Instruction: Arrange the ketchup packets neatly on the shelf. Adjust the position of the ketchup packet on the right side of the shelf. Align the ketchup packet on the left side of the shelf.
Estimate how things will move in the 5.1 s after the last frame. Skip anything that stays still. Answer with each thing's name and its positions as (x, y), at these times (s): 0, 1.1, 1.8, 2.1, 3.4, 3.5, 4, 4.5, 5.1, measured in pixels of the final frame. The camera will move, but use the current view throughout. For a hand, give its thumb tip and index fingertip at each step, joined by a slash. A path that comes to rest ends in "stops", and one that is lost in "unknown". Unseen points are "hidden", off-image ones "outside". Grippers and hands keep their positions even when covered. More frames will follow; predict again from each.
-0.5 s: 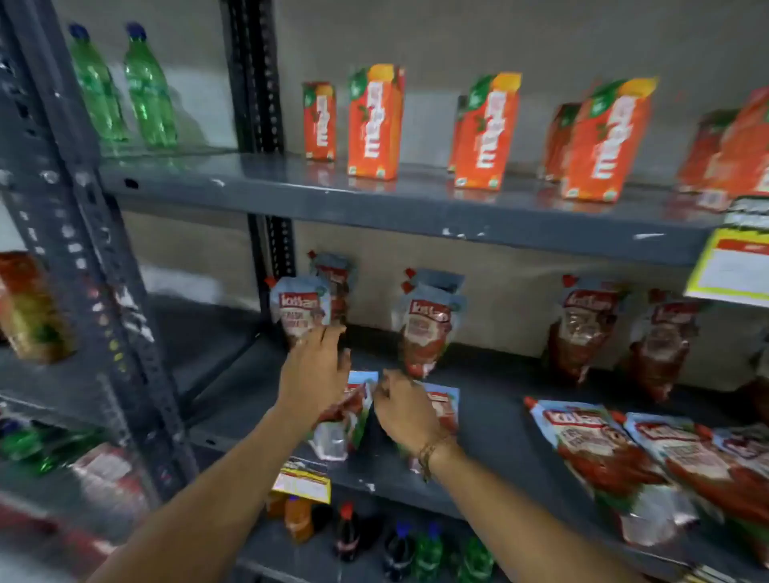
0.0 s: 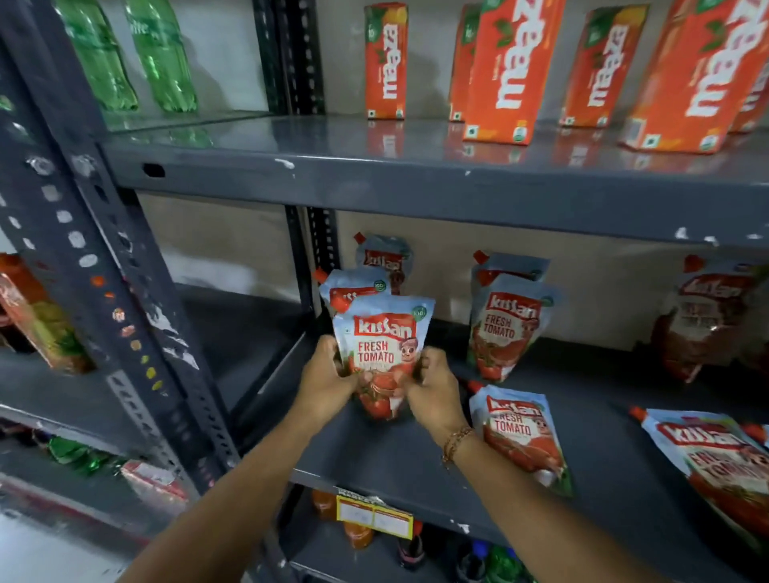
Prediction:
small Kissan ketchup pouch: (382, 355) (352, 364) stops
small Kissan ketchup pouch: (520, 433) (489, 374) stops
large Kissan ketchup pouch: (715, 471) (715, 471) (729, 492) (737, 410) (752, 416) stops
left hand: (371, 381)/(358, 350) (466, 389)/(453, 367) (717, 487)/(721, 476) (710, 411)/(718, 395) outside outside outside outside outside
right hand: (396, 375)/(408, 362) (505, 379)/(531, 352) (763, 466)/outside outside outside outside outside outside outside

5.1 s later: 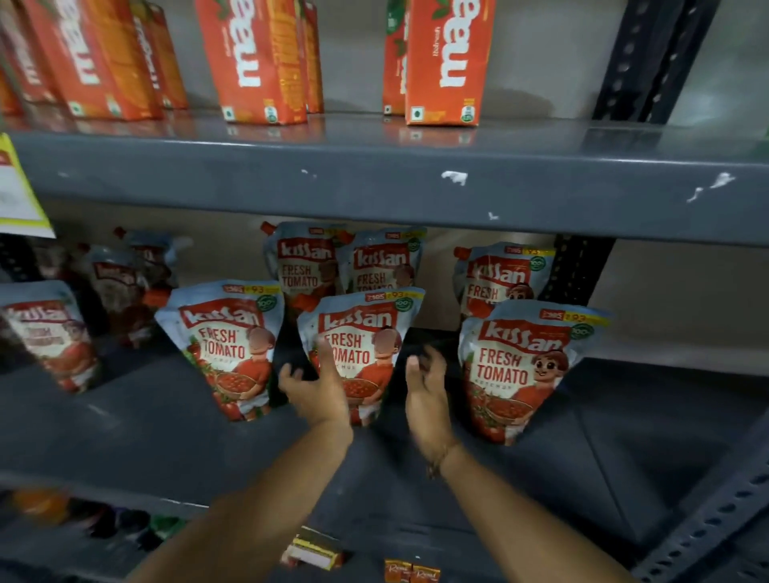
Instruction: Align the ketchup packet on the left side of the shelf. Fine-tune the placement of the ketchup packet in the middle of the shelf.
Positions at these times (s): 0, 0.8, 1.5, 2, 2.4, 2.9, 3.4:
large Kissan ketchup pouch: (226, 347) (226, 347) (226, 347) (233, 347) (275, 340) (292, 344) (292, 344)
large Kissan ketchup pouch: (358, 350) (368, 355) (389, 351) (395, 359) stops
left hand: (324, 337)/(304, 360) (331, 318)/(339, 342) (325, 344)/(338, 361) (189, 343)/(203, 349) (229, 321)/(240, 345) (78, 349)/(98, 354) (30, 322)/(57, 328)
right hand: (411, 356)/(417, 340) (412, 322)/(403, 324) (396, 357)/(418, 369) (248, 353)/(256, 350) (299, 319)/(304, 328) (195, 377)/(233, 406) (61, 329)/(72, 323)

